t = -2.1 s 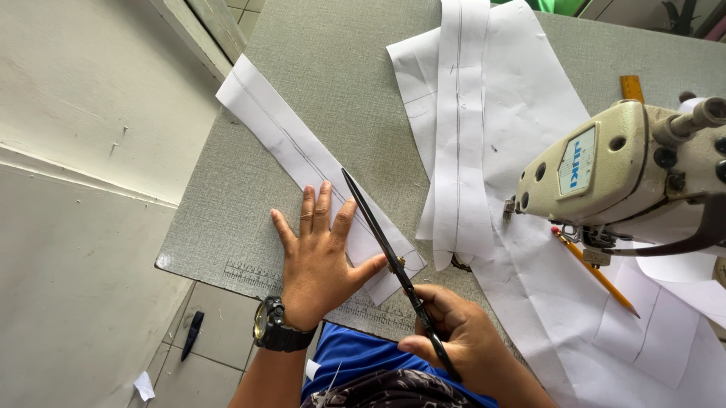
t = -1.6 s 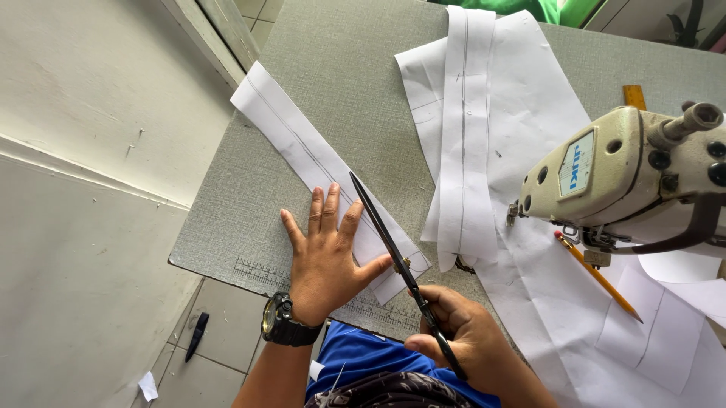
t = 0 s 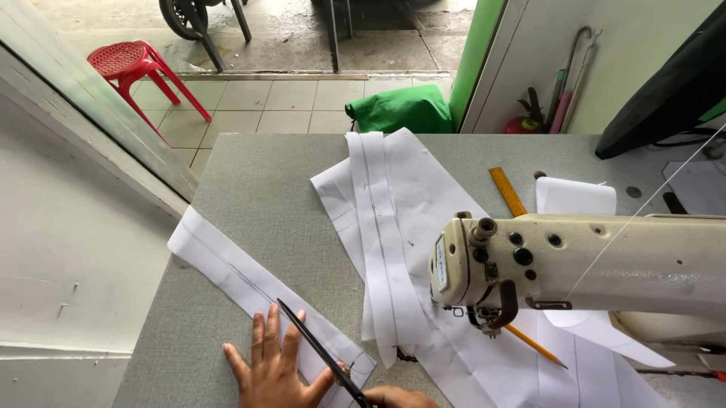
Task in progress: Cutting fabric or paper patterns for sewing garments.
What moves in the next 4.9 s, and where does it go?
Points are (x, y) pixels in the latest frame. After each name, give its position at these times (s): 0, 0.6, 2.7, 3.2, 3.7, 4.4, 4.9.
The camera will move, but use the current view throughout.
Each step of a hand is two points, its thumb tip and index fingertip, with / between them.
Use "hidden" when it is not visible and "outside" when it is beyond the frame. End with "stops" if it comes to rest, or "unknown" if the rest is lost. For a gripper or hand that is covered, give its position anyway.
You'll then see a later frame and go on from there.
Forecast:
black tailor's scissors: (338, 372) (344, 377) hidden hidden hidden outside outside
white collar pattern strip: (263, 297) (261, 304) hidden hidden (272, 324) (246, 333) (254, 357)

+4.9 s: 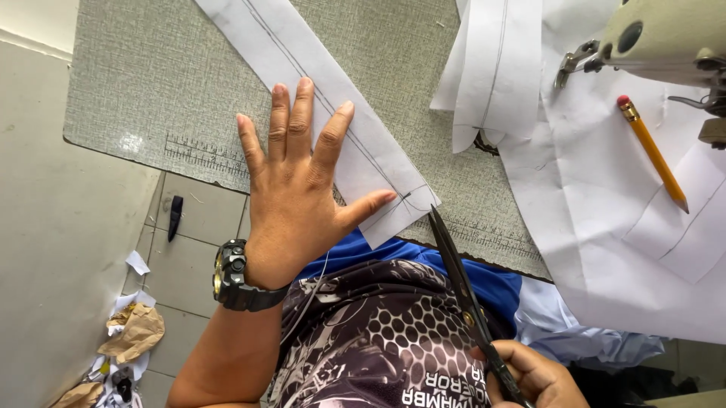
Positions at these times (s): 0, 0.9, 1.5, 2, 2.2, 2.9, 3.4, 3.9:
white collar pattern strip: (289, 62) (309, 82) stops
left hand: (396, 196)/(347, 103) (399, 197)/(349, 108) (399, 199)/(348, 108) (400, 200)/(349, 109) (400, 200)/(349, 109) (397, 207)/(353, 115) (398, 209)/(356, 116) (398, 212)/(359, 120)
right hand: (491, 404)/(474, 352) (465, 393)/(465, 338) (459, 395)/(466, 337) (456, 388)/(464, 337) (456, 391)/(464, 338) (464, 390)/(467, 335) (465, 391)/(470, 336) (473, 392)/(475, 337)

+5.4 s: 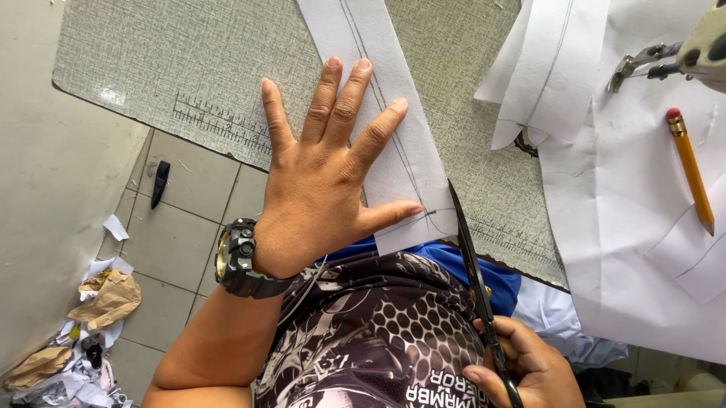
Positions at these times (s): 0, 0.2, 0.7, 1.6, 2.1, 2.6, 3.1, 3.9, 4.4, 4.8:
black tailor's scissors: (481, 297) (476, 284) (475, 288) (474, 271) (494, 281) (475, 280) (459, 274) (476, 291) (477, 300) (468, 293)
white collar pattern strip: (357, 51) (360, 50) (361, 52) (362, 49) (357, 33) (351, 3) (401, 168) (417, 197) (416, 208) (412, 212)
left hand: (424, 210)/(403, 101) (424, 212)/(403, 103) (424, 210)/(405, 103) (424, 211)/(406, 104) (426, 195)/(395, 83) outside (439, 197)/(415, 92) (430, 228)/(439, 188) (452, 234)/(441, 190) (444, 243)/(440, 197)
right hand: (471, 377)/(478, 327) (465, 367)/(473, 318) (464, 368)/(473, 319) (464, 354)/(469, 305) (483, 360)/(487, 313) (467, 359)/(475, 314) (462, 354)/(454, 311) (472, 379)/(472, 325) (483, 389)/(481, 335) (464, 385)/(468, 326)

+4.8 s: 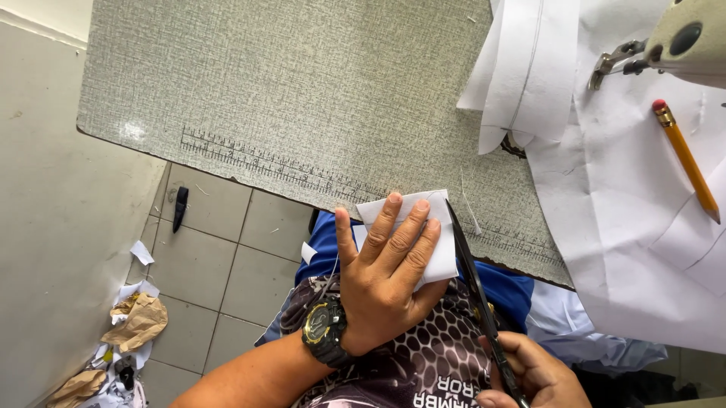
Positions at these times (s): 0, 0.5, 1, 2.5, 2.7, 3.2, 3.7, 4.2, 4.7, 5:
black tailor's scissors: (483, 308) (481, 303) (483, 299) (492, 301) (494, 303) (520, 304) (456, 318) (498, 286) (493, 313) (496, 322)
white collar pattern strip: (413, 238) (411, 240) (412, 241) (411, 247) (412, 247) (392, 232) (217, 94) (239, 77) (250, 167) (250, 186)
left hand: (447, 265)/(438, 223) (448, 268)/(437, 223) (446, 269)/(438, 225) (446, 277)/(441, 238) (446, 277)/(442, 239) (426, 264)/(407, 207) (213, 4)/outside (378, 131)/(399, 120) (413, 210)/(421, 188) (414, 218)/(419, 195)
right hand: (486, 403)/(485, 342) (479, 398)/(481, 337) (473, 391)/(481, 333) (491, 390)/(493, 333) (494, 391)/(496, 336) (527, 398)/(526, 337) (499, 345)/(488, 336) (503, 372)/(501, 320) (518, 389)/(498, 355) (522, 385)/(496, 363)

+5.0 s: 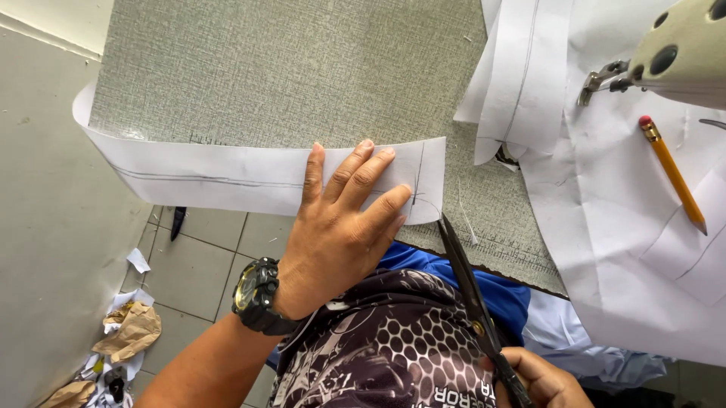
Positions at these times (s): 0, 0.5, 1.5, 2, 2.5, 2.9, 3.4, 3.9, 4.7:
black tailor's scissors: (482, 324) (475, 314) (481, 302) (477, 302) (474, 299) (474, 300) (481, 304) (475, 326) (474, 320)
white collar pattern strip: (250, 179) (251, 187) (411, 207) (412, 215) (412, 216) (412, 216) (406, 213) (284, 206) (292, 209)
left hand: (402, 215)/(407, 192) (413, 232)/(408, 197) (407, 255)/(416, 216) (409, 254)/(422, 219) (412, 258)/(423, 221) (411, 259)/(423, 221) (423, 261)/(411, 209) (391, 242)/(397, 212) (396, 242)/(402, 219)
right hand: (507, 385)/(482, 365) (476, 404)/(477, 345) (474, 384)/(475, 335) (464, 382)/(471, 331) (454, 379)/(468, 329) (457, 381)/(468, 331) (467, 386)/(474, 335) outside/(475, 360) outside/(472, 354)

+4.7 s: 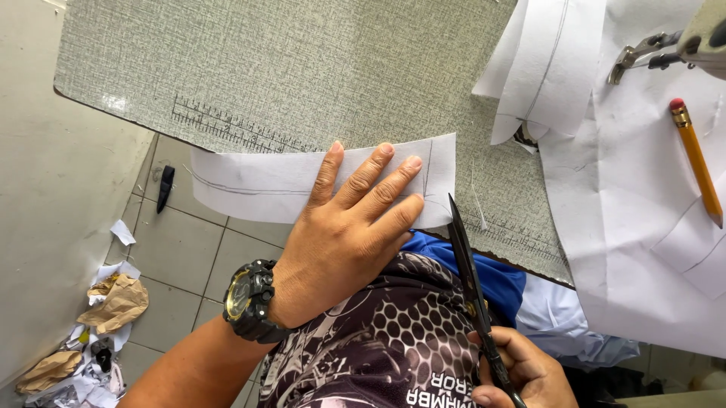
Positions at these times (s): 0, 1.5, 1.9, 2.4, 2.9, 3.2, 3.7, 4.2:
black tailor's scissors: (478, 306) (485, 306) (488, 309) (495, 313) (500, 318) (498, 314) (500, 313) (507, 317)
white collar pattern strip: (295, 186) (296, 191) (295, 190) (288, 182) (282, 167) (281, 167) (281, 166) (284, 151)
left hand: (407, 226)/(416, 202) (409, 229)/(420, 208) (409, 227)/(420, 209) (410, 229)/(420, 212) (415, 226)/(413, 219) stops
right hand: (474, 393)/(474, 340) (478, 397)/(482, 339) (484, 398)/(485, 342) (499, 406)/(497, 346) (511, 407)/(504, 350) (510, 405)/(501, 351) (507, 402)/(501, 348) outside/(509, 350)

